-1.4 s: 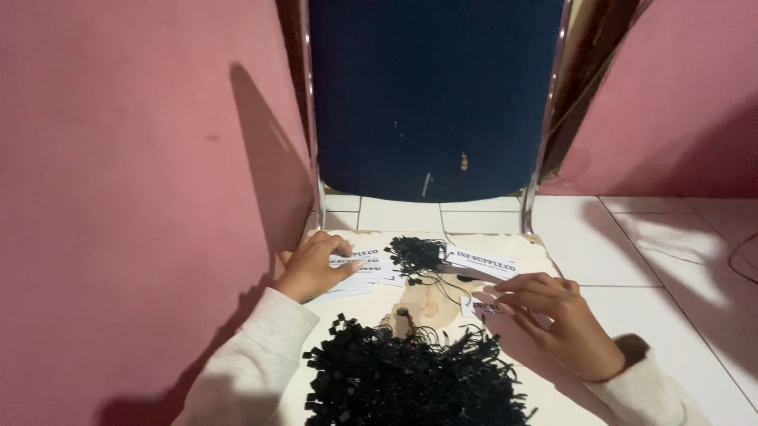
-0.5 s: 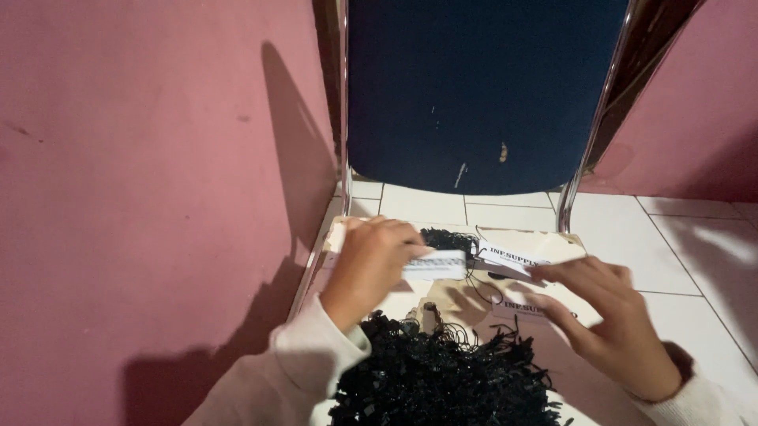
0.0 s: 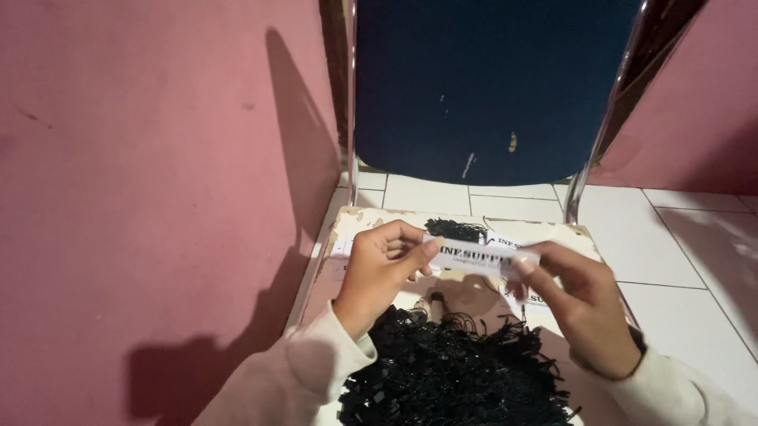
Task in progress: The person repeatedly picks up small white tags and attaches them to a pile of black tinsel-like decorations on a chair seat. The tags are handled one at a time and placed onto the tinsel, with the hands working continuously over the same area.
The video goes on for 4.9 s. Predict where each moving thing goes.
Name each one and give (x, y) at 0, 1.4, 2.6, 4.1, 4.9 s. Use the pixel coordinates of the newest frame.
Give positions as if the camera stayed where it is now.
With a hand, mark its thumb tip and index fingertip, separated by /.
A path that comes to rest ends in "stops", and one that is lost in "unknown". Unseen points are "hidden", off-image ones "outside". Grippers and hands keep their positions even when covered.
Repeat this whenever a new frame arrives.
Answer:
white printed paper tag: (471, 257) (473, 253) (409, 416) (522, 338) (512, 287)
black tag string: hidden hidden (561, 270) (533, 317) (477, 301)
left hand: (440, 248)/(436, 245) (429, 234)/(428, 247) (440, 389)/(411, 402) (464, 310)/(466, 301) (463, 293)/(477, 281)
right hand: (520, 265)/(504, 269) (398, 422)/(406, 423) (557, 283)/(564, 270) (547, 285)/(527, 297) (490, 309)/(496, 317)

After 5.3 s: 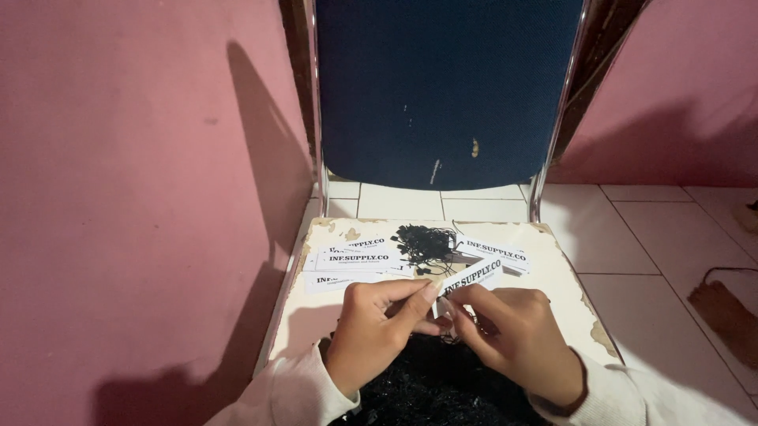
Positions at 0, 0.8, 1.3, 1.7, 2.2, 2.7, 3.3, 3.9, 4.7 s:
white printed paper tag: (470, 282) hidden hidden (459, 326) (484, 287) (518, 273) (510, 291) (513, 292) (500, 294)
white printed paper tag: (355, 259) (355, 259) (355, 259) (355, 259) (355, 259) (355, 259) (355, 259) (355, 259) (372, 257)
black tag string: (442, 297) (478, 297) (470, 305) (427, 287) (420, 286) (457, 269) (450, 291) (448, 285) (443, 278)
left hand: (438, 291)/(452, 282) (443, 304)/(445, 294) (459, 309)/(463, 303) (418, 286)/(422, 276) (403, 289)/(405, 286) (414, 267)/(415, 261) (419, 289)/(428, 286) (415, 285)/(427, 278) (359, 255)/(370, 239)
right hand: (457, 309)/(456, 314) (479, 283)/(493, 273) (464, 291)/(482, 293) (454, 377)/(420, 273) (478, 301)/(425, 272) (519, 292)/(492, 263) (501, 305)/(490, 290) (493, 303)/(480, 284) (549, 307)/(509, 323)

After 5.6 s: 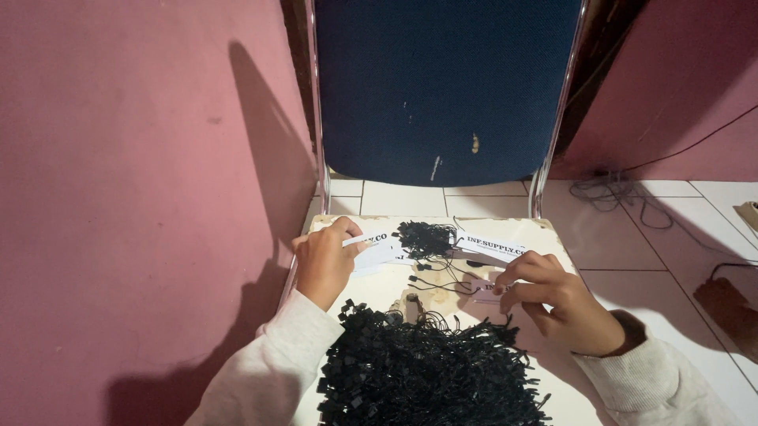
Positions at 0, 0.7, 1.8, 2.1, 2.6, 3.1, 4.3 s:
white printed paper tag: (367, 240) (393, 249) (420, 245) (420, 243) (419, 241) (384, 223) (447, 346)
left hand: (365, 246)/(357, 239) (385, 242)/(384, 244) (376, 239)/(376, 248) (380, 240)/(379, 247) (381, 240)/(377, 246) (359, 230)/(378, 246) (407, 323)/(395, 335)
right hand: (543, 301)/(507, 315) (509, 301)/(484, 290) (408, 417)/(396, 402) (378, 391)/(368, 390) (349, 404)/(364, 399) (402, 342)/(399, 352) (439, 325)/(437, 335)

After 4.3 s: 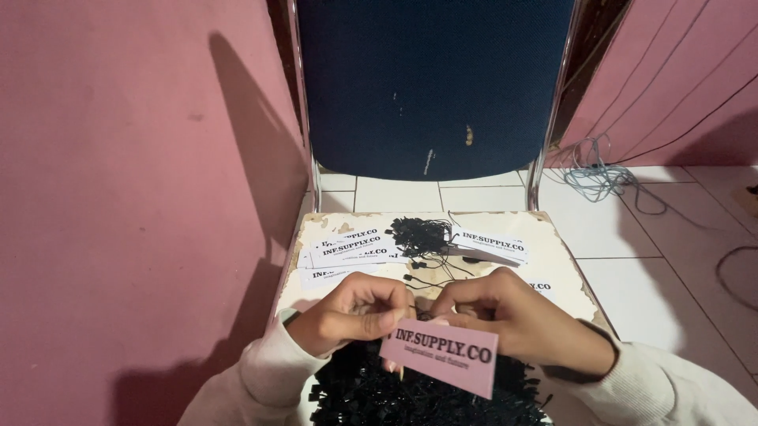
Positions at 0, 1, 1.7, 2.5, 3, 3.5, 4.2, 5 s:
white printed paper tag: (441, 354) (422, 297) (421, 303) (418, 308) (421, 297) (420, 301) (427, 314) (436, 333)
black tag string: (417, 314) (421, 284) (421, 287) (421, 290) (424, 291) (425, 287) stops
left hand: (400, 322)/(389, 334) (416, 283)/(421, 295) (417, 286)/(421, 299) (420, 287)/(422, 302) (418, 293)/(424, 291) (422, 294)/(420, 306) (407, 280)/(402, 286) (421, 291)/(421, 270)
right hand: (435, 322)/(433, 332) (432, 291)/(448, 317) (429, 295)/(445, 318) (425, 307)/(444, 325) (427, 302)/(442, 322) (425, 305)/(441, 325) (448, 285)/(441, 260) (433, 288)/(433, 286)

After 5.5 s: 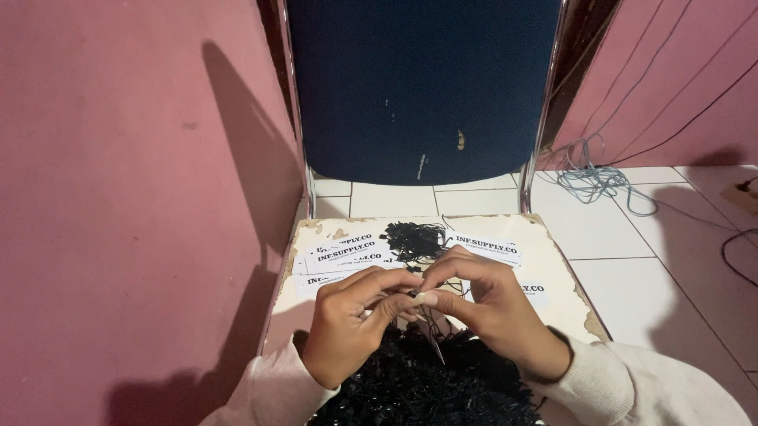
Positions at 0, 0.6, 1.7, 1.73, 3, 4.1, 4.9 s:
white printed paper tag: (432, 337) (400, 311) (509, 283) (509, 283) (495, 291) stops
white printed paper tag: (345, 252) (345, 252) (345, 252) (345, 252) (345, 252) (353, 247) (401, 269)
black tag string: (415, 293) (382, 277) (433, 282) (433, 282) (436, 286) (436, 286) hidden
left hand: (415, 299)/(419, 279) (368, 270)/(367, 266) (404, 281)/(409, 272) (404, 281)/(409, 272) (391, 265)/(398, 261) (343, 260)/(332, 243) (379, 266)/(377, 268)
right hand: (422, 297)/(420, 289) (391, 350)/(383, 304) (493, 306)/(482, 274) (492, 306)/(478, 273) (460, 262)/(460, 225) (450, 254)/(450, 211) (440, 277)/(435, 274)

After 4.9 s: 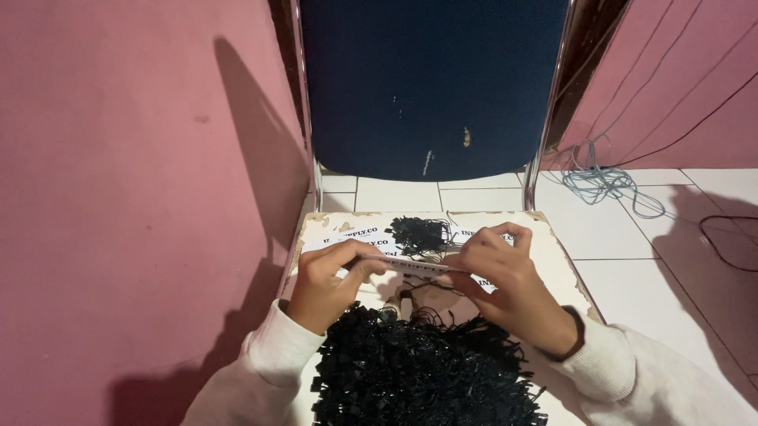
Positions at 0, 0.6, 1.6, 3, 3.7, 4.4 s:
white printed paper tag: (409, 265) (370, 253) (352, 251) (462, 359) (392, 240) (434, 252)
white printed paper tag: hidden (356, 211) (359, 232) stops
black tag string: hidden hidden hidden (424, 308) (495, 269) (467, 297)
left hand: (386, 262)/(384, 264) (323, 224)/(325, 220) (335, 234)/(321, 251) (394, 298)/(406, 307) (335, 225)/(346, 222) (390, 248)/(389, 255)
right hand: (447, 274)/(441, 271) (451, 255)/(453, 234) (422, 408)/(428, 399) (434, 307)/(408, 296) (515, 277)/(499, 300) (471, 319)/(469, 311)

